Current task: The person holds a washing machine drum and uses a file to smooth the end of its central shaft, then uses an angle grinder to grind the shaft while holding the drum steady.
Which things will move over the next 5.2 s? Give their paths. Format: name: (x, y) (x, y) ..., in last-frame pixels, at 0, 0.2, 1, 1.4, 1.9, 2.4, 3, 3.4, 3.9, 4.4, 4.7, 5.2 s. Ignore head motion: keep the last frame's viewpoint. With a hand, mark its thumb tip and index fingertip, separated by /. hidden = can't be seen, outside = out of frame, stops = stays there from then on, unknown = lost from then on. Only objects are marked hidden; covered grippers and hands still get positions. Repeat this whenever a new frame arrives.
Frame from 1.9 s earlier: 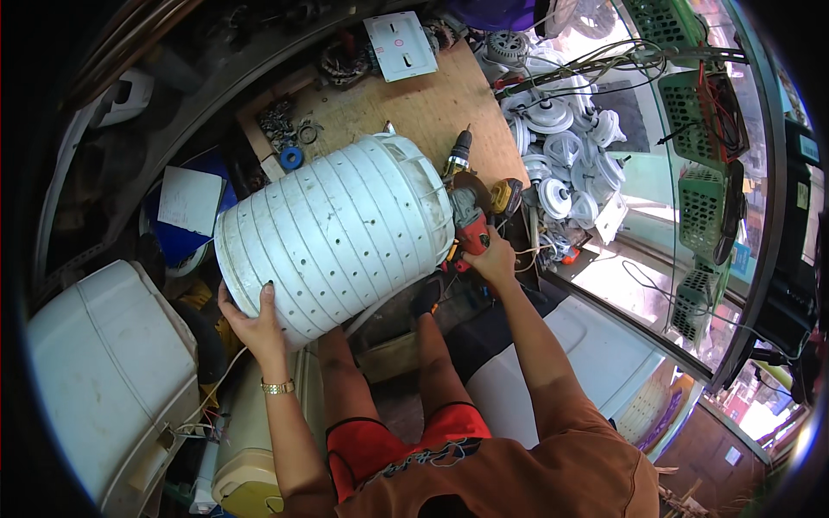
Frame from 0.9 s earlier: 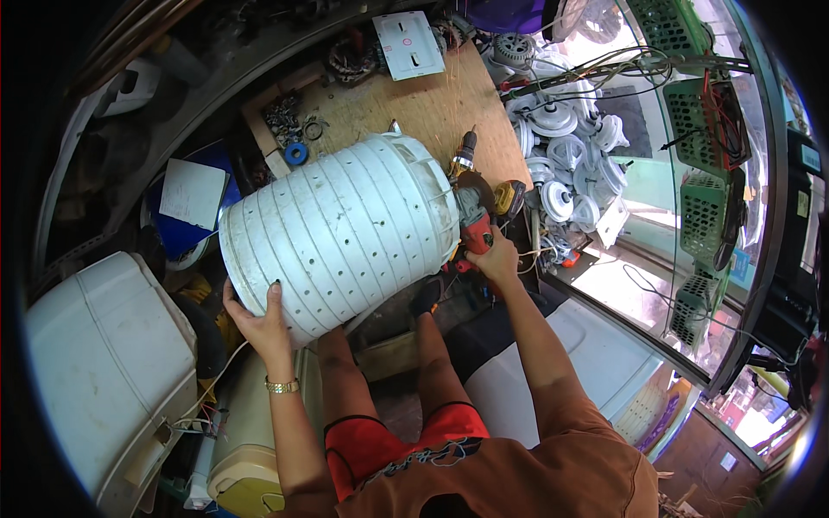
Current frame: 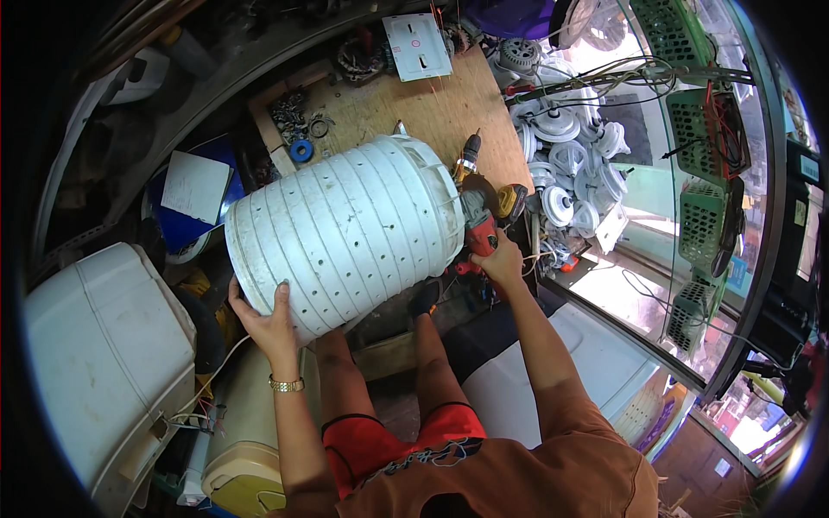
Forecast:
left hand: (283, 285)/(239, 276) (283, 286)/(238, 277) (286, 287)/(239, 278) (287, 288)/(240, 279) (287, 288)/(241, 279) (287, 290)/(241, 281) (262, 267)/(227, 265) (263, 268)/(229, 264) (267, 272)/(231, 268) stops
right hand: (473, 257)/(495, 233) (473, 257)/(495, 233) (474, 258)/(495, 233) (474, 258)/(495, 235) (474, 258)/(494, 235) (474, 256)/(495, 233) (471, 250)/(493, 219) (467, 247)/(489, 213) (468, 250)/(489, 215) (469, 249)/(490, 216) stops

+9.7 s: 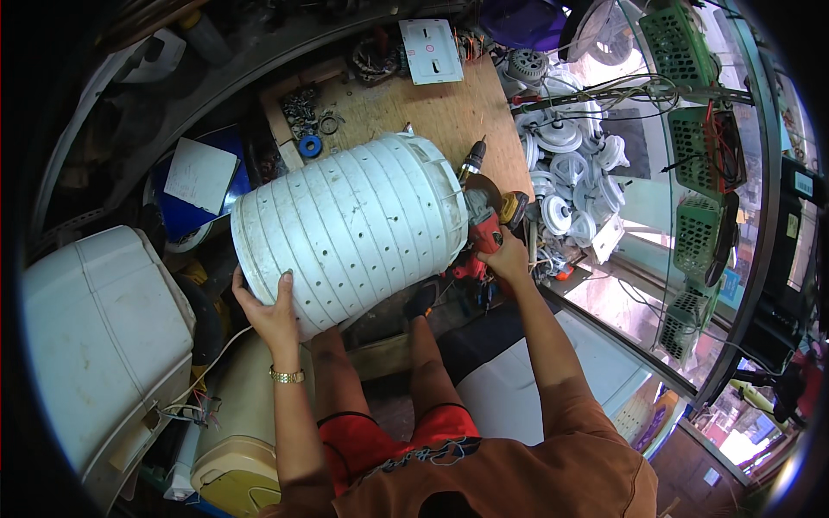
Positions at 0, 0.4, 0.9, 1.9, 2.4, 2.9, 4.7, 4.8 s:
white perforated washing machine drum with shaft: (348, 233) (349, 233) (349, 233) (327, 228) (343, 229) (343, 229) (375, 212) (373, 212)
red angle grinder: (486, 231) (486, 230) (486, 232) (506, 242) (546, 254) (566, 259) (510, 143) (508, 143)
left hand: (286, 275)/(243, 266) (289, 274)/(244, 265) (290, 274)/(244, 264) (249, 259)/(217, 249) (479, 301)/(471, 265) (517, 317)/(518, 288) (322, 201)/(301, 170) (319, 201)/(300, 170)
right hand: (479, 257)/(501, 229) (480, 256)/(501, 227) (481, 257)/(501, 230) (490, 259)/(501, 238) (538, 245)/(523, 239) (562, 253)/(541, 245) (501, 152)/(516, 129) (501, 151)/(515, 128)

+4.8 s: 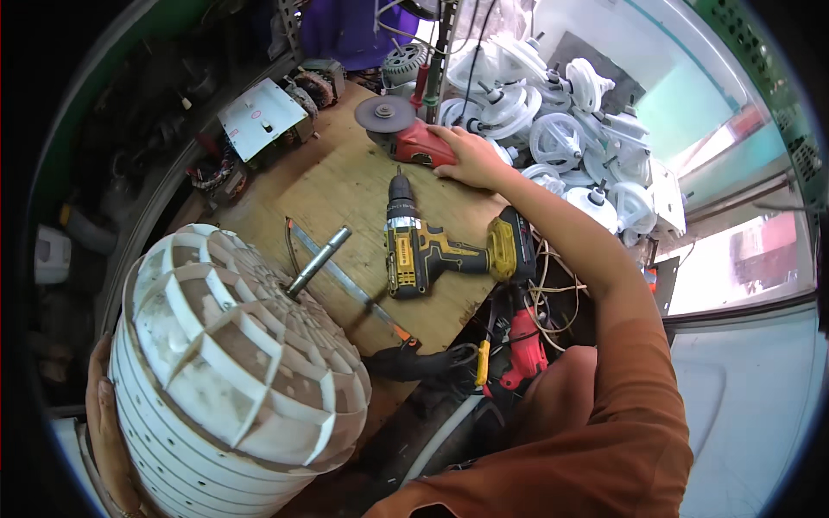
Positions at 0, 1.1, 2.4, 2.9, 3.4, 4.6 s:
white perforated washing machine drum with shaft: (233, 373) (238, 419) (227, 409) (219, 425) stops
red angle grinder: (420, 144) (446, 180) stops
hacksaw with black wrapped handle: (368, 307) (368, 307) (446, 311) (408, 257) (403, 264) (413, 301)
left hand: (102, 376)/(106, 340) (108, 380)/(119, 345) (208, 216)/(193, 221) (189, 227)/(212, 230) (202, 232)/(206, 243) (195, 227)/(192, 246)
right hand: (439, 175)/(431, 129) (586, 274)/(591, 262) (501, 377)/(502, 364) (472, 394)/(477, 377) (466, 402)/(477, 384) (477, 432)/(491, 411)

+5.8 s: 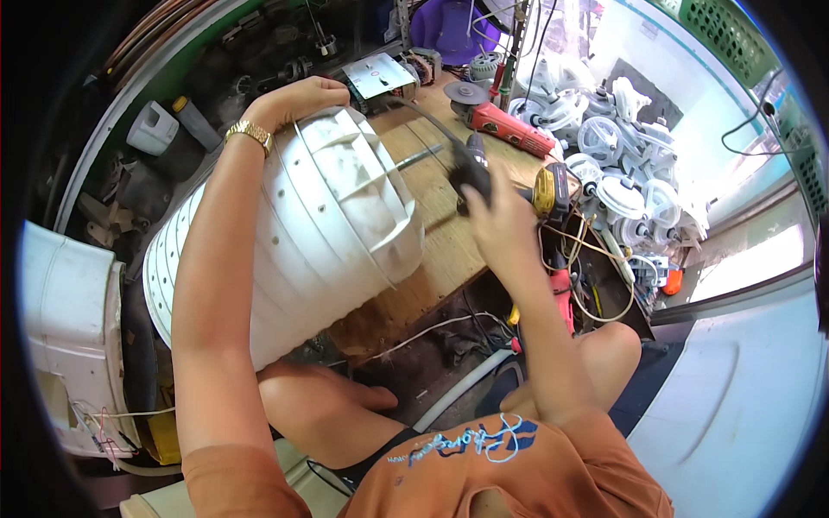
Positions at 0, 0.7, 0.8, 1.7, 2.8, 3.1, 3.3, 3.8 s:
white perforated washing machine drum with shaft: (288, 237) (281, 236) (275, 236) (271, 249) (275, 248) (275, 245) (278, 244) (282, 241)
hacksaw with black wrapped handle: (443, 146) (421, 128) (413, 128) (434, 172) (443, 179) (419, 151) (427, 145) (412, 129)
left hand: (347, 103)/(345, 115) (351, 103)/(344, 106) (341, 100)/(337, 106) (332, 107)/(325, 116) (333, 108)/(324, 118) (337, 108)/(326, 121) (338, 104)/(328, 117) (344, 100)/(335, 114)
right hand: (467, 194)/(486, 175) (452, 174)/(465, 132) (452, 177)/(458, 125) (491, 228)/(479, 170) (496, 242)/(491, 184) (464, 203)/(459, 152) (463, 205)/(460, 154) (448, 181)/(446, 137)

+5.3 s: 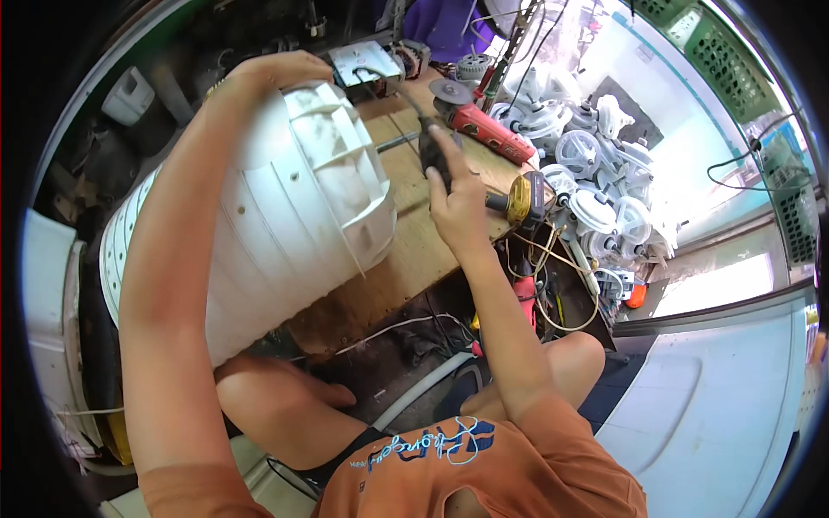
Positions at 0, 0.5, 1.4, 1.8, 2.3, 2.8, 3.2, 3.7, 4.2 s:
white perforated washing machine drum with shaft: (255, 223) (242, 240) (240, 242) (240, 238) (254, 236) (252, 233) (254, 233) (245, 239) (238, 241)
hacksaw with black wrapped handle: (412, 122) (408, 154) (428, 182) (394, 130) (388, 132) (386, 119) (387, 125) (391, 161) (428, 202)
left hand: (334, 82)/(322, 96) (311, 94)/(300, 110) (320, 99)/(314, 108) (306, 90)/(303, 104) (311, 104)/(323, 110) (308, 99)/(306, 115) (310, 104)/(308, 115) (308, 111)/(310, 120) (310, 105)/(301, 121)
right hand: (431, 178)/(437, 136) (440, 223)/(445, 175) (464, 264)/(471, 221) (424, 205)/(435, 158) (420, 203)/(424, 159) (423, 183)/(429, 142) (422, 188)/(426, 146) (434, 236)/(433, 192) (471, 293)/(477, 246)

